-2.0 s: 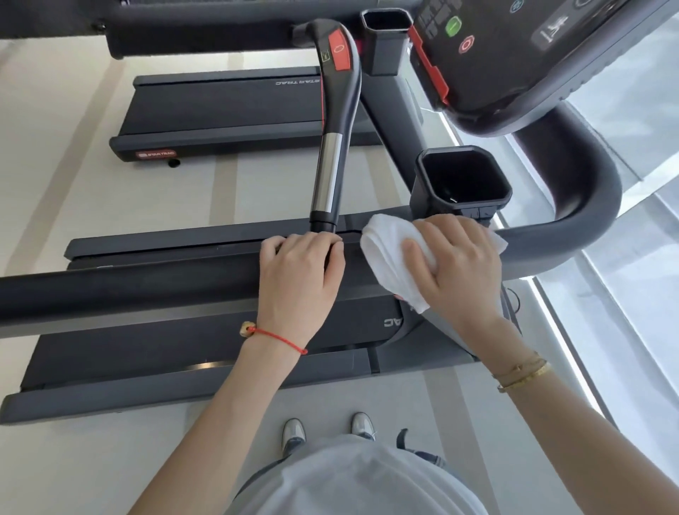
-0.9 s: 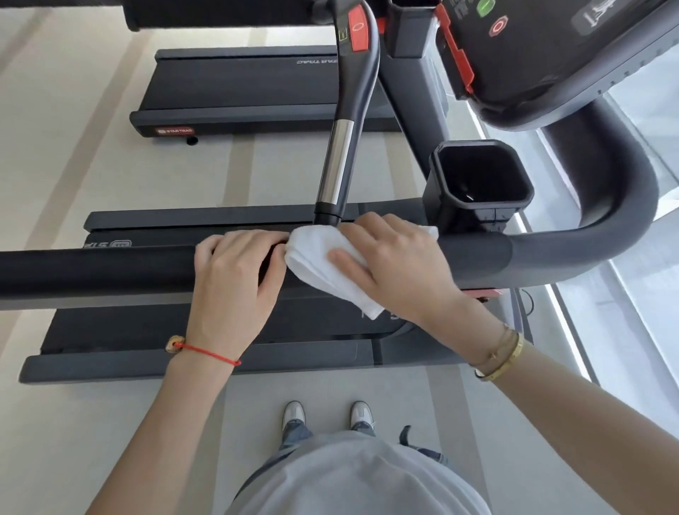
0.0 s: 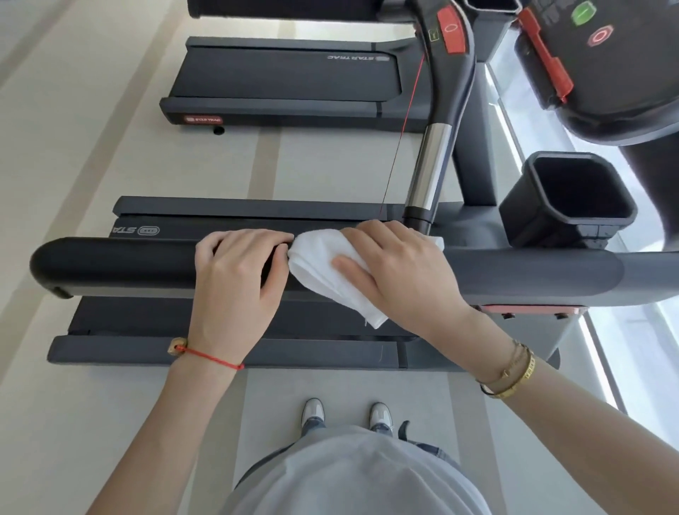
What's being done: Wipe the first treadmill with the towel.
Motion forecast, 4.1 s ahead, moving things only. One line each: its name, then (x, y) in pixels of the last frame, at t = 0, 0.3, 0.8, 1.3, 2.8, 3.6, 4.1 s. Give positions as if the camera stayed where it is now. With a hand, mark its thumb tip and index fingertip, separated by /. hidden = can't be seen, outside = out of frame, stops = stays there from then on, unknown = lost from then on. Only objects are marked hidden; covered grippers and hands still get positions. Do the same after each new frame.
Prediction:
white towel: (333, 270) (287, 268) (325, 266) (463, 265) (585, 204) (577, 202) (576, 196)
left hand: (276, 245)/(287, 242) (224, 243)/(238, 243) (269, 247)/(283, 247) (417, 247)/(422, 245) (551, 187)/(527, 155) stops
right hand: (341, 251)/(353, 242) (280, 236)/(306, 237) (338, 255)/(347, 237) (474, 260)/(480, 234) (587, 187)/(587, 151) (583, 185)/(584, 158) (582, 180)/(583, 169)

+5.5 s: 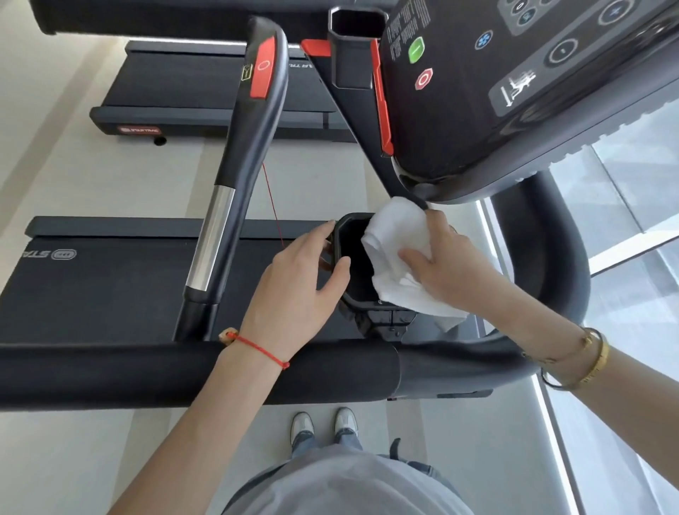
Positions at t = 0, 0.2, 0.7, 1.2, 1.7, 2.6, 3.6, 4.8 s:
white towel: (403, 255) (400, 251) (445, 297) (399, 315) (396, 309) (404, 256) (373, 256) (396, 258)
left hand: (344, 256)/(337, 220) (345, 257)/(335, 219) (344, 256)/(336, 219) (330, 251)/(332, 220) stops
right hand: (405, 247)/(420, 219) (397, 230)/(405, 214) (460, 282)/(439, 238) (393, 329)/(375, 282) (379, 329)/(391, 288) (403, 252)/(427, 244) (358, 234)/(363, 209) (400, 230)/(400, 204)

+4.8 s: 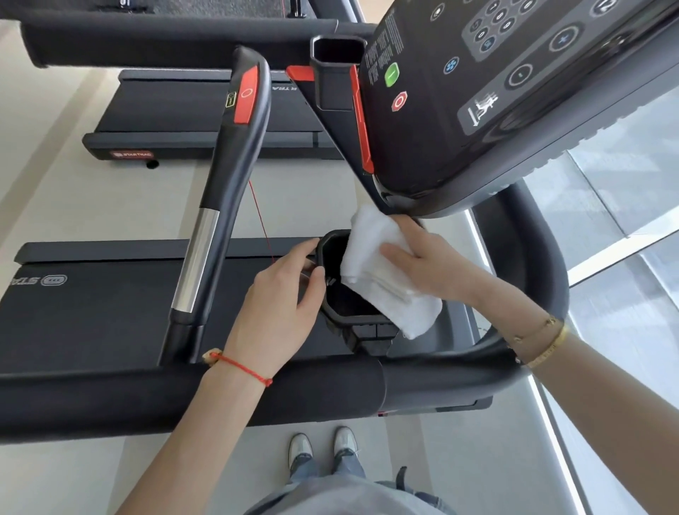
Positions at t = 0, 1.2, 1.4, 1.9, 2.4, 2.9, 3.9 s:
white towel: (382, 271) (390, 281) (409, 291) (418, 333) (380, 343) (376, 343) (390, 330)
right hand: (384, 243)/(384, 218) (402, 277)/(404, 259) (426, 288)/(412, 231) (424, 305)/(387, 290) (355, 331)/(387, 329) (341, 327)/(377, 324) (405, 341)/(387, 296)

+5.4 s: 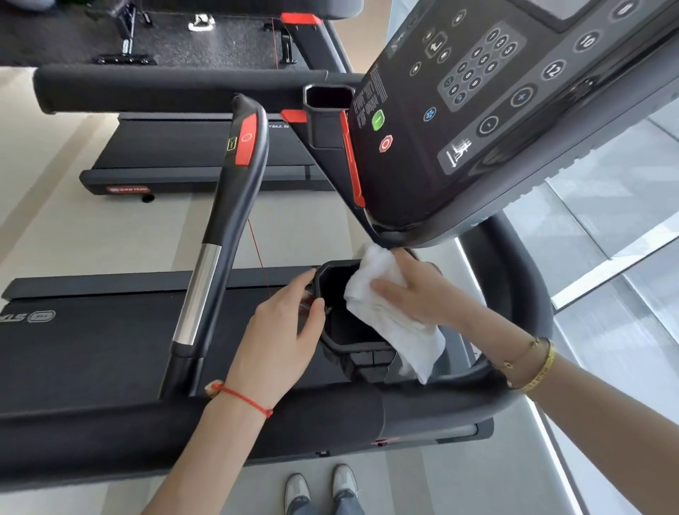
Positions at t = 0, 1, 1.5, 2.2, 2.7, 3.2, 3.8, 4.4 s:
white towel: (390, 310) (368, 304) (383, 307) (394, 316) (359, 360) (319, 335) (329, 347) (388, 340)
left hand: (321, 299)/(322, 267) (319, 302)/(318, 268) (319, 300)/(320, 269) (319, 300)/(318, 269) (301, 319)/(306, 287) (278, 344)/(285, 317) (281, 341)/(290, 316) (323, 318)/(320, 279)
right hand: (373, 279)/(390, 271) (363, 278)/(352, 246) (378, 287)/(394, 279) (401, 307)/(397, 279) (358, 345)/(339, 312) (326, 319)/(338, 322) (323, 338)/(355, 342) (391, 347)/(385, 319)

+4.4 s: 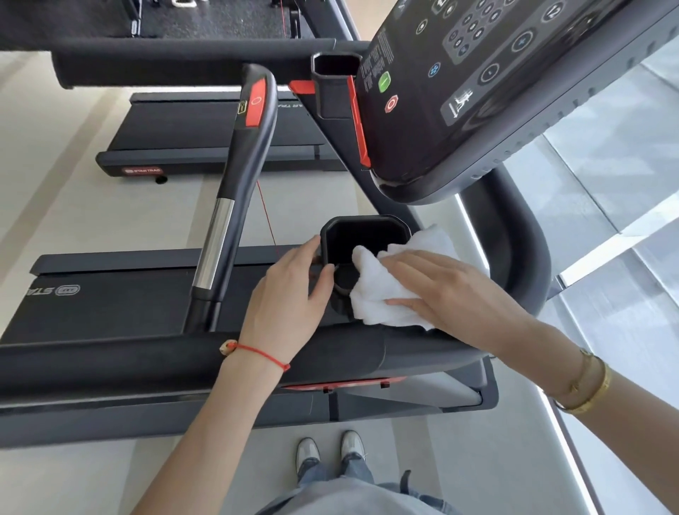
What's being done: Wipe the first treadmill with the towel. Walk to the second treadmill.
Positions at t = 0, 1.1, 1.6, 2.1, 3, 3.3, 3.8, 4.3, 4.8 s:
white towel: (390, 285) (389, 256) (390, 286) (309, 320) outside outside outside outside outside
left hand: (330, 264)/(327, 230) (329, 266)/(322, 230) (309, 301)/(316, 275) (193, 338)/(205, 323) outside outside outside outside unknown
right hand: (393, 290)/(388, 266) (387, 240)/(399, 221) (407, 290)/(385, 255) (277, 347)/(283, 305) outside outside outside outside outside

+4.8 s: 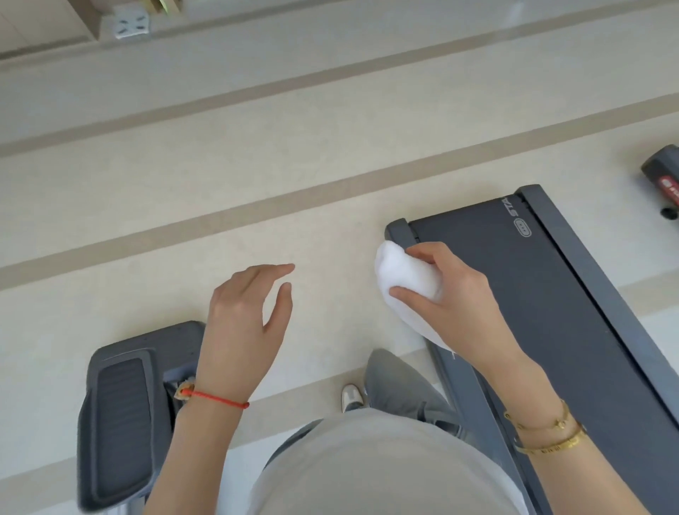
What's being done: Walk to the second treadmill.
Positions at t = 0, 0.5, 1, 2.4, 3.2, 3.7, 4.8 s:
white towel: (408, 287) (387, 117) (413, 28) outside outside outside outside
left hand: (282, 290)/(290, 272) (294, 106)/(299, 102) (343, 8)/(349, 10) outside outside outside outside
right hand: (394, 289)/(409, 252) (375, 117)/(390, 96) (404, 25)/(420, 13) outside outside outside outside

